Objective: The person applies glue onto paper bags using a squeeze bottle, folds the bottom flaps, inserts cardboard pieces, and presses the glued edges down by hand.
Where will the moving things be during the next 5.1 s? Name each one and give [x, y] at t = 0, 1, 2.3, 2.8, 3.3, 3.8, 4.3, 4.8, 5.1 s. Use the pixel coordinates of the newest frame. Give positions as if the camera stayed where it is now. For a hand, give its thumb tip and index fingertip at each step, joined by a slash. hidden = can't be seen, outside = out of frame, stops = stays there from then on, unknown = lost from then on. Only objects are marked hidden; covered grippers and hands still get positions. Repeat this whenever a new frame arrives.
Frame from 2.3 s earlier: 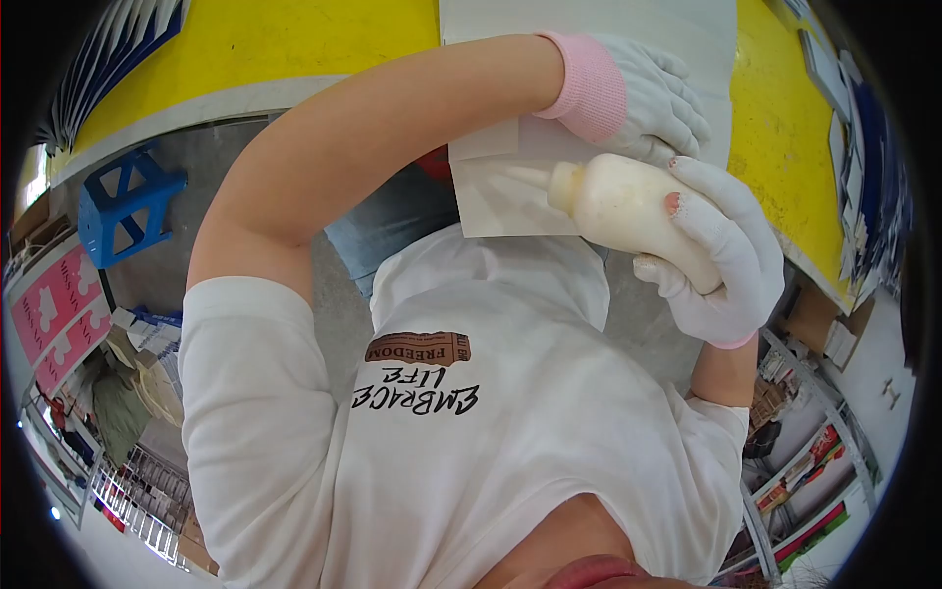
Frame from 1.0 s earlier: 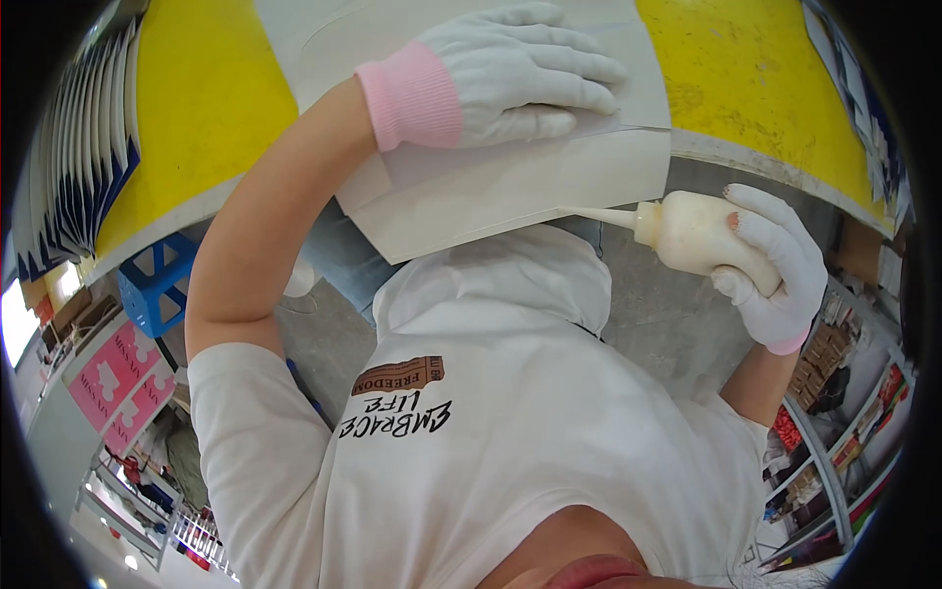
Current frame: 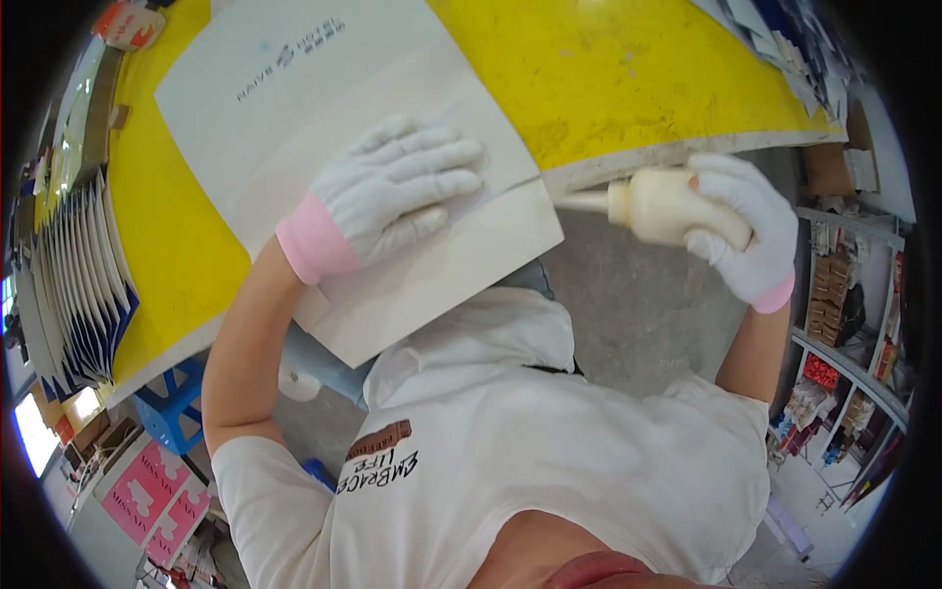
glue squeeze bottle: [670, 206] [720, 36] stops
white hotel paper bag: [346, 155] [304, 136] [326, 141] [324, 146] [309, 148] [322, 140] [295, 137] [182, 210] [167, 211]
left hand: [435, 215]/[466, 179] [436, 212]/[461, 178] [268, 250]/[246, 172] [272, 258]/[253, 214] [291, 338]/[294, 292] [326, 342]/[287, 300] [290, 300]/[268, 279] [141, 306]/[139, 294] [106, 322]/[100, 314]
right hand: [683, 246]/[698, 180] [533, 128]/[530, 28] [488, 117]/[405, 35] [479, 119]/[428, 52] [534, 156]/[473, 125] [546, 234]/[504, 151] [512, 220]/[470, 201] [229, 331]/[188, 308] [227, 321]/[177, 295]

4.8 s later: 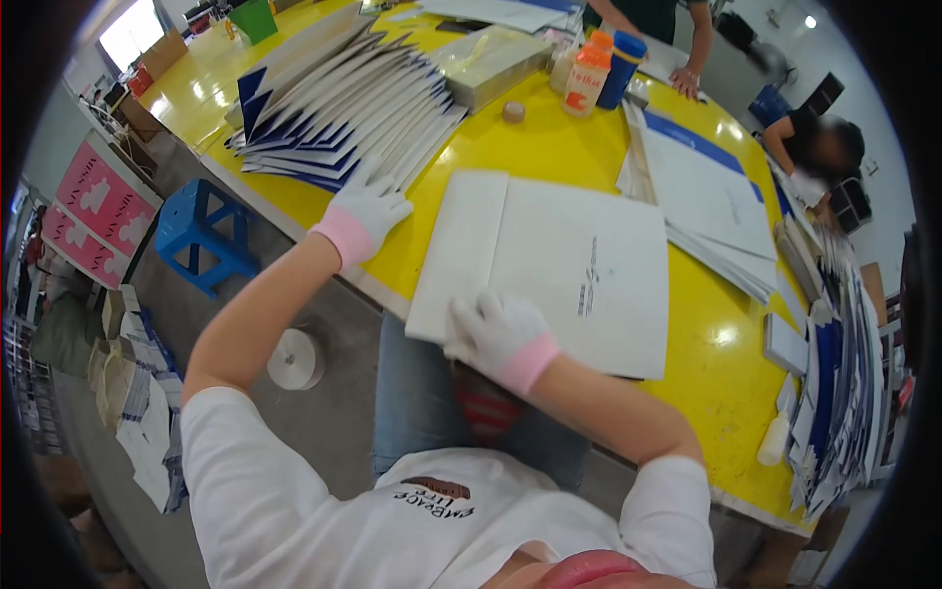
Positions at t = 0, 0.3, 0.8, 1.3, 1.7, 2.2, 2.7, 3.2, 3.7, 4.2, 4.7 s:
white hotel paper bag: [545, 272] [521, 246] [411, 187] hidden hidden hidden hidden hidden hidden hidden hidden
white hotel paper bag: [706, 184] [706, 184] [706, 184] [706, 184] [697, 190] [683, 264] [616, 378] [595, 349] [581, 315] [625, 266] [605, 252]
left hand: [391, 220]/[399, 213] [375, 183]/[383, 173] [363, 173]/[375, 156] [462, 216]/[475, 197] [677, 219]/[672, 192] [591, 248]/[589, 220] [475, 320]/[508, 287] [476, 284]/[481, 272] [425, 242]/[440, 233] [522, 287]/[509, 271] [648, 341]/[680, 313]
right hand: [452, 347]/[456, 300] [446, 336]/[439, 273] [324, 227]/[329, 201] [630, 238]/[639, 209] [744, 239]/[763, 237] [744, 337]/[747, 325] [696, 404]/[689, 377] [615, 321]/[624, 293] [651, 469]/[653, 420] [713, 377]/[703, 378] [666, 355]/[682, 355]

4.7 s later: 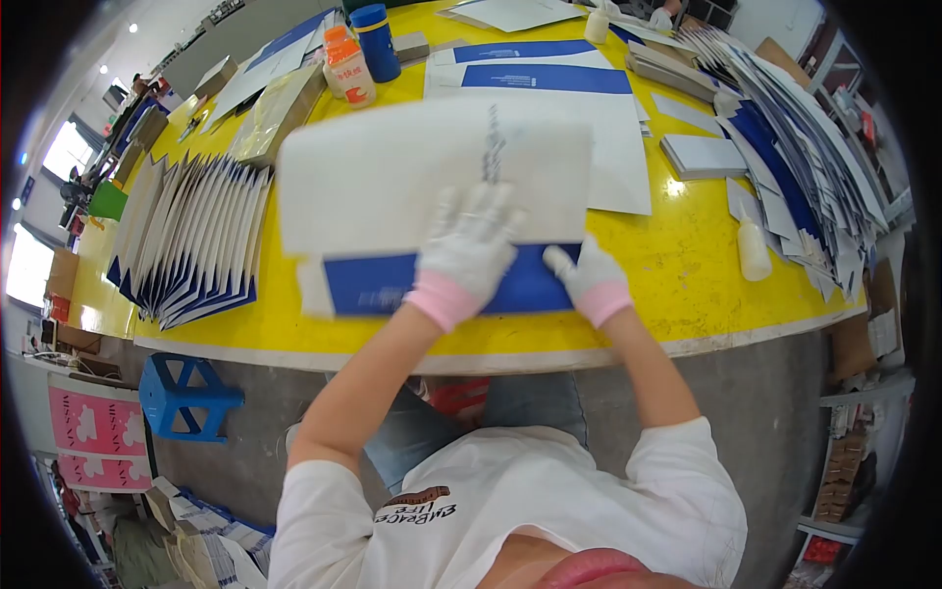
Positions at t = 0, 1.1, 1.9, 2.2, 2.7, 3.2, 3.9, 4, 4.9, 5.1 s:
white hotel paper bag: [434, 203] [456, 252] [418, 237] [475, 293] [488, 287] [524, 247] [534, 285] [533, 278] [513, 282] [515, 282]
left hand: [507, 253]/[515, 207] [325, 220]/[320, 203] [269, 329]/[283, 303] [472, 514]/[489, 456] [378, 184]/[391, 189] [398, 155]/[399, 177] [430, 173]/[419, 152] [420, 162]/[408, 152] [467, 222]/[442, 196] [480, 256]/[440, 213]
right hand: [544, 252]/[574, 239] [573, 189]/[594, 164] [592, 194]/[585, 173] [595, 118]/[598, 111] [572, 187]/[569, 168] [577, 135]/[584, 148] [548, 163]/[554, 131] [545, 144]/[561, 122] [524, 163]/[538, 124] [518, 212]/[536, 170]

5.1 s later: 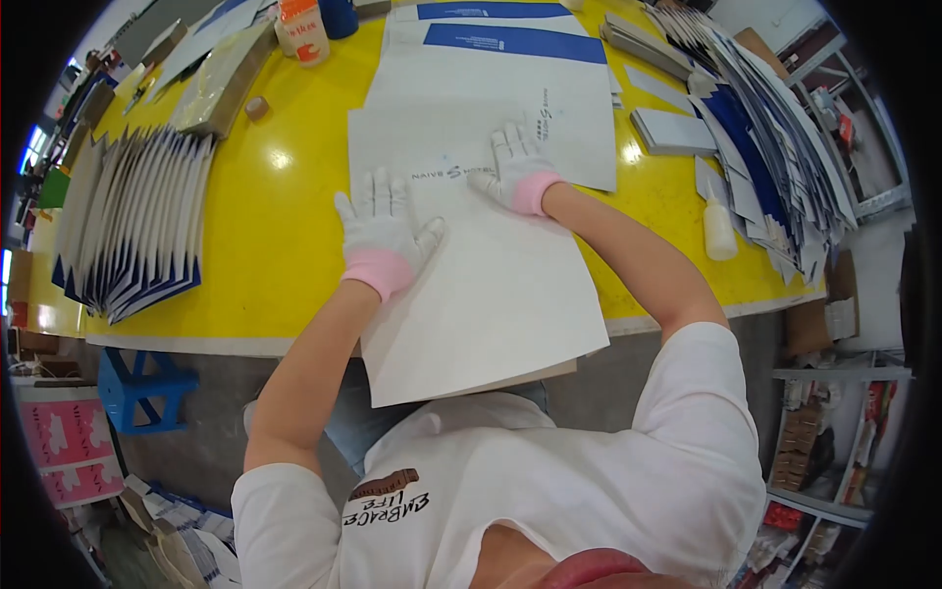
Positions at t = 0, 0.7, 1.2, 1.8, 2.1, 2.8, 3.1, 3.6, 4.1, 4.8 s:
white hotel paper bag: [471, 250] [460, 251] [457, 246] [453, 263] [456, 251] [444, 262] [449, 250] [455, 243] [444, 206] [440, 203]
left hand: [437, 226]/[394, 180] [356, 337]/[382, 298] [367, 329]/[383, 301] [371, 337]/[376, 312] [369, 312]/[372, 289] [353, 320]/[355, 312] [358, 309]/[361, 312] [390, 337]/[391, 324] [366, 273]/[362, 268] [386, 248]/[388, 224]
right hand: [477, 178]/[498, 134] [573, 312]/[552, 265] [568, 309]/[547, 280] [565, 300]/[558, 282] [568, 288]/[563, 272] [565, 287]/[565, 280] [582, 280]/[568, 260] [565, 274]/[550, 258] [548, 252]/[550, 248] [516, 236]/[526, 213]

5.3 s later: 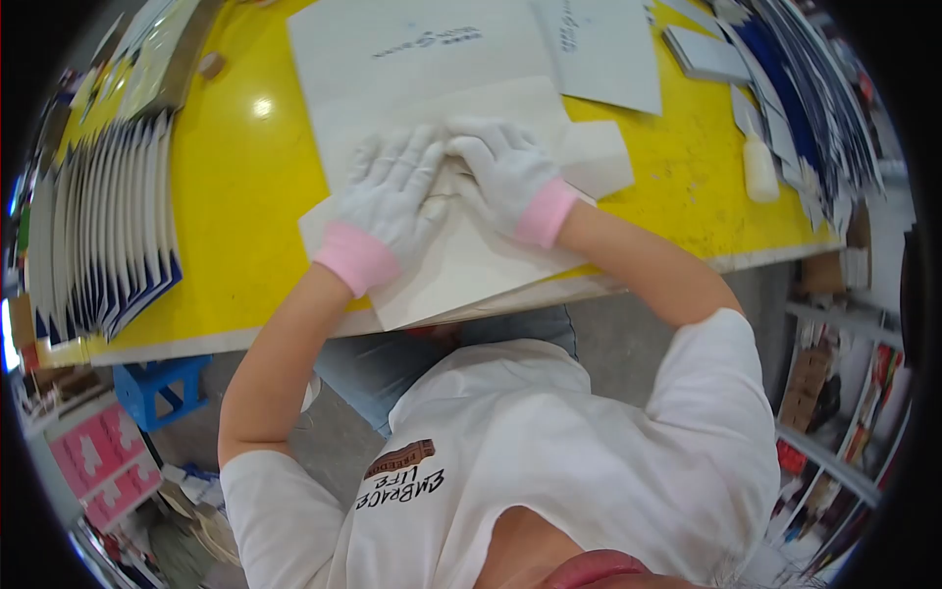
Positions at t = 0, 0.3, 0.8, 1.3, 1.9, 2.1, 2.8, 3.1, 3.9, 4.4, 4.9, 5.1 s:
white hotel paper bag: [442, 133] [452, 141] [457, 114] [461, 105] [408, 133] [402, 125] [402, 131] [407, 129] [428, 130] [436, 128] [457, 176] [455, 180]
grey cardboard insert: hidden hidden [721, 55] [718, 57] [458, 211] [443, 206] [439, 220] [432, 203] [462, 201] [476, 192] [504, 239] [499, 246]
left hand: [438, 206]/[432, 142] [407, 257]/[401, 182] [410, 293]/[393, 213] [418, 285]/[392, 215] [329, 242]/[298, 201] [315, 234]/[297, 199] [329, 236]/[319, 203] [334, 236]/[320, 202] [349, 221]/[321, 187] [357, 240]/[348, 214] [391, 298]/[385, 274] [422, 319]/[400, 283]
right hand: [457, 187]/[455, 147] [517, 168]/[532, 96] [677, 48]/[704, 43] [700, 32]/[702, 48] [587, 207]/[607, 131] [572, 180]/[555, 108] [420, 230]/[388, 212] [380, 207]/[367, 203] [408, 255]/[372, 216] [410, 252]/[375, 207] [603, 196]/[607, 176] [598, 205]/[621, 184]

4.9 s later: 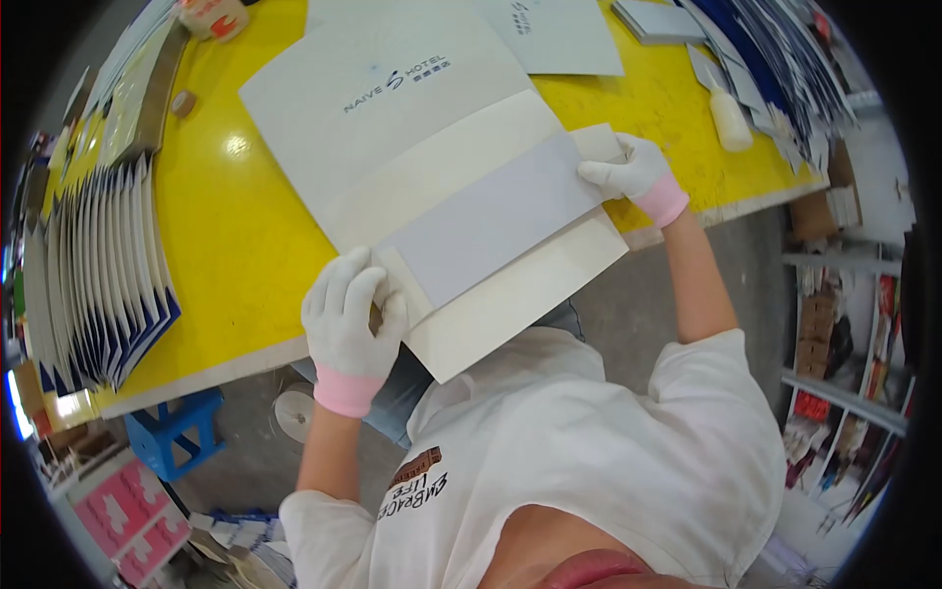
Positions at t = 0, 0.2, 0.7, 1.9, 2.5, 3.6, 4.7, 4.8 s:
glue squeeze bottle: [729, 119] [729, 119] [729, 119] [669, 64] [416, 190] [568, 103] [699, 176] [667, 234]
white hotel paper bag: [434, 169] [433, 174] [425, 170] [431, 179] [432, 164] [431, 170] [446, 197] [453, 211]
grey cardboard insert: [489, 221] [486, 229] [487, 228] [460, 234] hidden [463, 233] [480, 255] [483, 262]
left hand: [388, 298]/[378, 274] [421, 314]/[393, 280] [442, 307]/[417, 269] [545, 252]/[562, 201] [542, 248]/[558, 198] [544, 250]/[560, 205] [539, 227]/[556, 200] [534, 219]/[554, 197]
right hand: [579, 167]/[580, 149] [576, 177]/[595, 154] [549, 241]/[568, 175] [690, 75]/[675, 46] [452, 214]/[399, 165] [585, 118]/[577, 75] [718, 196]/[715, 137] [695, 264]/[683, 189]

